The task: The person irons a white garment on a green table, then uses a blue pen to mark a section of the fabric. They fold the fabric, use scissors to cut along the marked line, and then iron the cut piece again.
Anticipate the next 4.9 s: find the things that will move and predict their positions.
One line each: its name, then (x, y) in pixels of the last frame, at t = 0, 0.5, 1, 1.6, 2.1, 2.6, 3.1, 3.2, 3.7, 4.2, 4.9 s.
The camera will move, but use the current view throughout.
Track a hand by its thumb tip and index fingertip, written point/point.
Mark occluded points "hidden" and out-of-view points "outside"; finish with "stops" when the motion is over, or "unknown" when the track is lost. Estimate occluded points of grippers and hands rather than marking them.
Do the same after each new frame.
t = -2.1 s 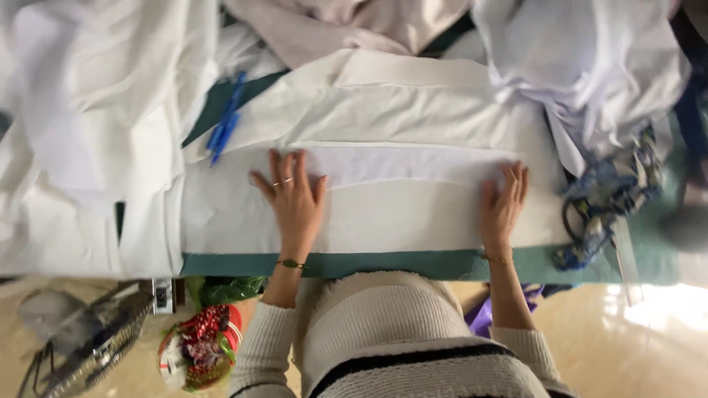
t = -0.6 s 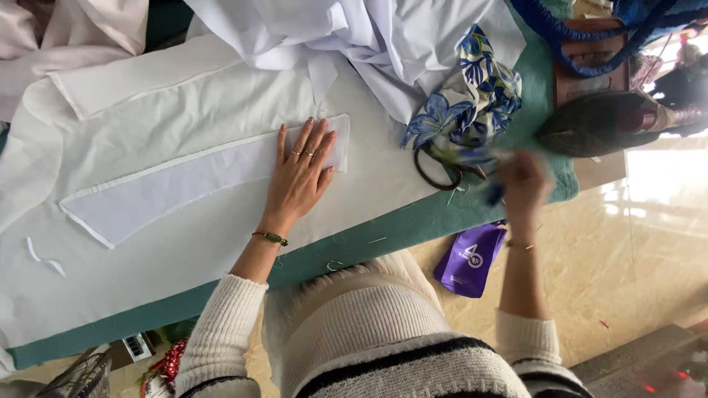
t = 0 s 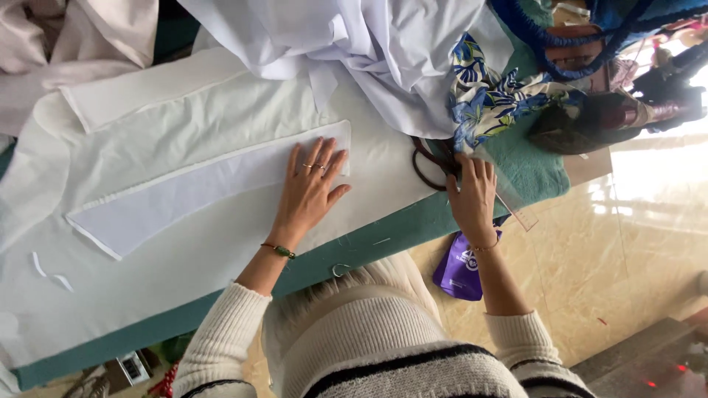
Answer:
large black scissors: (436, 158) (418, 208) (359, 275) (345, 260) (344, 260) (338, 238) (336, 236) (342, 240) (351, 245) (351, 244) (345, 249)
left hand: (350, 187)/(346, 153) (332, 159)/(336, 137) (327, 158)/(331, 144) (327, 158)/(334, 139) (328, 157)/(333, 136) (323, 153)/(330, 130) (321, 154)/(331, 130) (321, 155)/(335, 132) (322, 155)/(333, 134) (325, 156)/(340, 131) (327, 166)/(338, 138)
right hand: (449, 180)/(458, 159) (425, 268)/(439, 271) (356, 320)/(349, 273) (345, 281)/(332, 258) (344, 282)/(332, 260) (326, 259)/(340, 232) (315, 256)/(339, 229) (322, 259)/(343, 232) (340, 269)/(353, 245) (341, 267)/(351, 240) (342, 266)/(346, 240)

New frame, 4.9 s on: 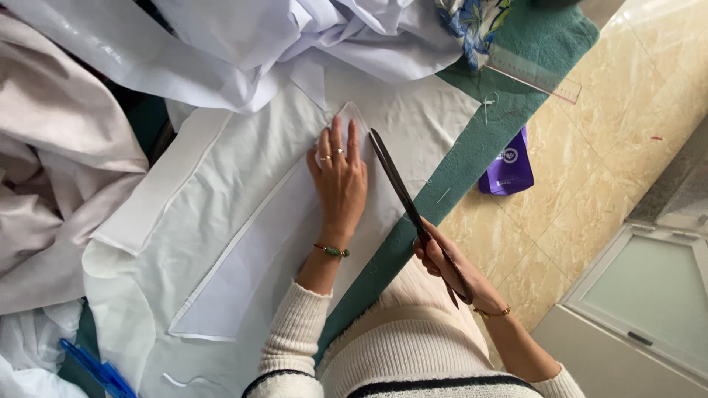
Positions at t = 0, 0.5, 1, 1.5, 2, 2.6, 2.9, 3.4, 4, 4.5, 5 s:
large black scissors: (417, 221) (408, 197) (393, 217) (400, 220) (403, 213) (399, 214) (409, 204) (425, 136) (396, 10) (396, 11) (412, 47)
left hand: (357, 155)/(354, 123) (377, 164)/(351, 131) (309, 254)/(258, 249) (253, 303)/(203, 321) (236, 329)/(192, 348) (252, 321)/(209, 326) (294, 283)/(251, 281) (352, 201)/(314, 181) (378, 175)/(343, 150) (382, 162)/(347, 138) (351, 216)/(303, 215)
right hand: (429, 240)/(413, 212) (423, 206)/(406, 185) (442, 185)/(409, 177) (452, 173)/(418, 166) (452, 169)/(419, 163) (449, 175)/(416, 168) (453, 170)/(419, 167) (435, 148)/(431, 102) (415, 20)/outside (422, 19)/outside (446, 18)/outside

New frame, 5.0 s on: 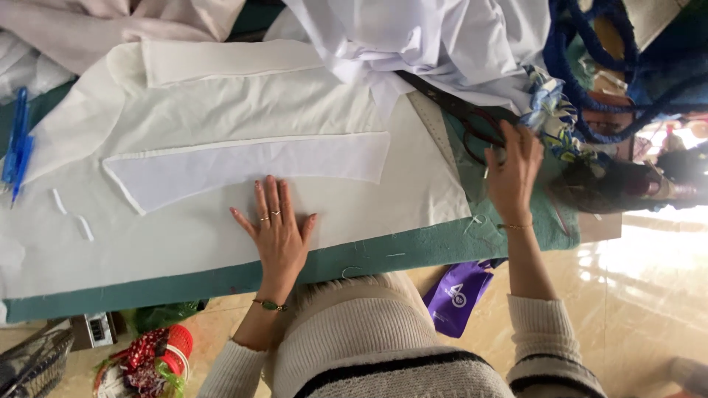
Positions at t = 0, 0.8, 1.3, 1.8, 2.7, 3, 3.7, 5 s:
blue floral cloth: (548, 108) (569, 89) (568, 78) (558, 93) stops
white pressing cloth: hidden hidden hidden hidden (324, 39) (324, 39) (361, 8) (336, 21)
crumpled pale lavender fabric: (431, 44) (431, 44) (431, 44) (431, 44) (485, 29) (464, 36) stops
cream fabric strip: (230, 61) (230, 61) (230, 61) (230, 61) outside outside hidden outside
left hand: (316, 214)/(284, 180) (336, 247)/(319, 214) (336, 247)/(327, 217) (287, 261)/(268, 236) (149, 117)/(106, 79) (232, 75)/(228, 56) (350, 39)/outside outside
right hand: (487, 147)/(507, 122) (583, 102)/(586, 89) (546, 58)/(561, 30) (302, 78)/(291, 36) outside outside (385, 49)/(398, 18) outside

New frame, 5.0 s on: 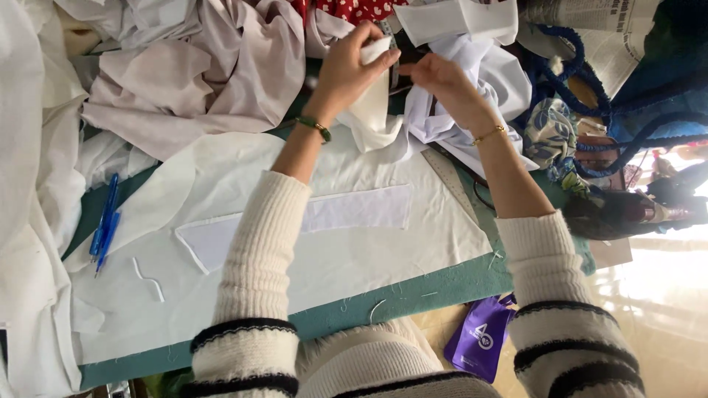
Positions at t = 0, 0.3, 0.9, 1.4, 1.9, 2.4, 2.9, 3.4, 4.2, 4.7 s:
white pressing cloth: (373, 102) (359, 100) (416, 92) (414, 79) (410, 130) (378, 121) (360, 120) (361, 117) (387, 95) (353, 125)
left hand: (396, 53)/(383, 49) (371, 38)/(355, 31) (386, 90)/(366, 48) (396, 150)/(366, 113) (429, 138)/(432, 122) (385, 125)/(389, 101) (318, 121)/(302, 116) (328, 129)/(315, 135) (262, 82)/(265, 73) (288, 105)/(283, 108)
right hand: (410, 78)/(415, 80) (366, 119)/(385, 75) (478, 53)/(465, 43) (510, 30)/(496, 10) (379, 89)/(365, 45) (412, 128)/(417, 115) (347, 187)/(354, 187) (422, 132)/(421, 140) (506, 39)/(508, 39) (466, 72)/(487, 51)

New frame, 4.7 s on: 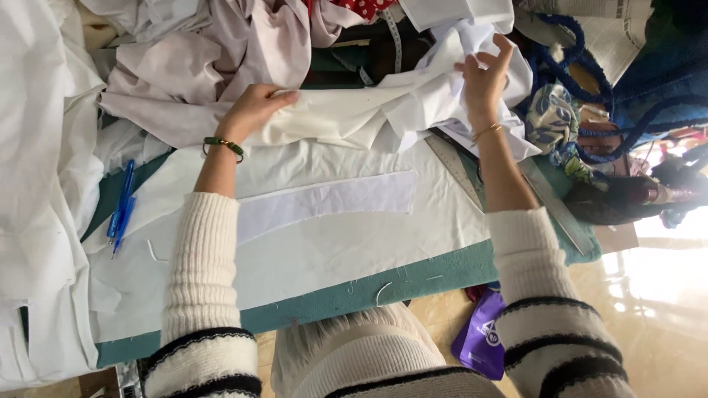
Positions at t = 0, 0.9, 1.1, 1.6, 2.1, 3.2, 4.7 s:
white pressing cloth: (360, 113) (347, 116) (351, 114) (342, 134) (362, 118) (366, 89) (375, 187)
left hand: (297, 93)/(291, 98) (295, 98)/(291, 96) (296, 90)/(289, 93) (314, 123)/(296, 134) (305, 113)/(303, 114) (244, 65)/(237, 57) (396, 232)/(381, 192)
right hand: (470, 60)/(489, 39) (387, 77)/(386, 77) (500, 48)/(484, 53) (416, 118)/(414, 103) (435, 84)/(433, 74) (489, 68)/(484, 63) (398, 218)/(398, 190)

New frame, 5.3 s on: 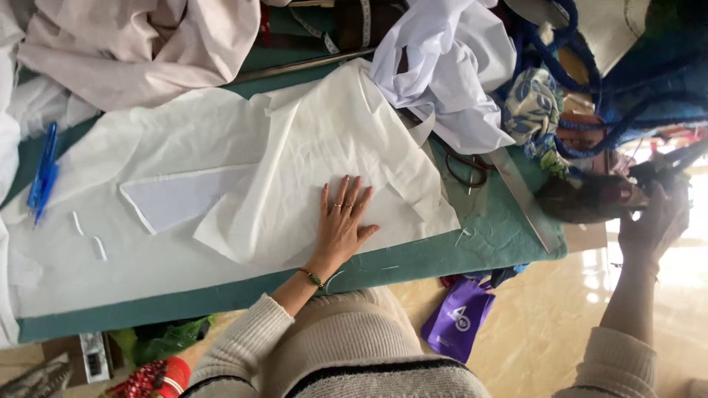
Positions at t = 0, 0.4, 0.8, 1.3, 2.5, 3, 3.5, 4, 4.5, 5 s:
white pressing cloth: (326, 171) (326, 171) (326, 171) (326, 171) (326, 171) (310, 153) (301, 156) stops
steam iron with blue hose: (597, 197) (612, 201) (587, 228) (338, 207) (310, 180) (300, 185) (297, 188) (299, 186) (302, 185) (346, 218)
left hand: (379, 226)/(371, 186) (358, 231)/(341, 194) (332, 232)/(313, 197) (300, 238)/(279, 209) (255, 215)/(240, 202) (234, 197)/(228, 202) (229, 213)/(228, 204) (255, 210)/(255, 205) (246, 212)/(252, 198) (263, 209)/(254, 196)
right hand: (625, 203)/(650, 179) (635, 182)/(632, 182) (639, 223)/(626, 210) (352, 224)/(370, 184) (322, 203)/(336, 174) (318, 202)/(339, 176) (318, 202)/(338, 176) (321, 201)/(327, 170) (329, 193)/(328, 173) (366, 223)/(355, 203)

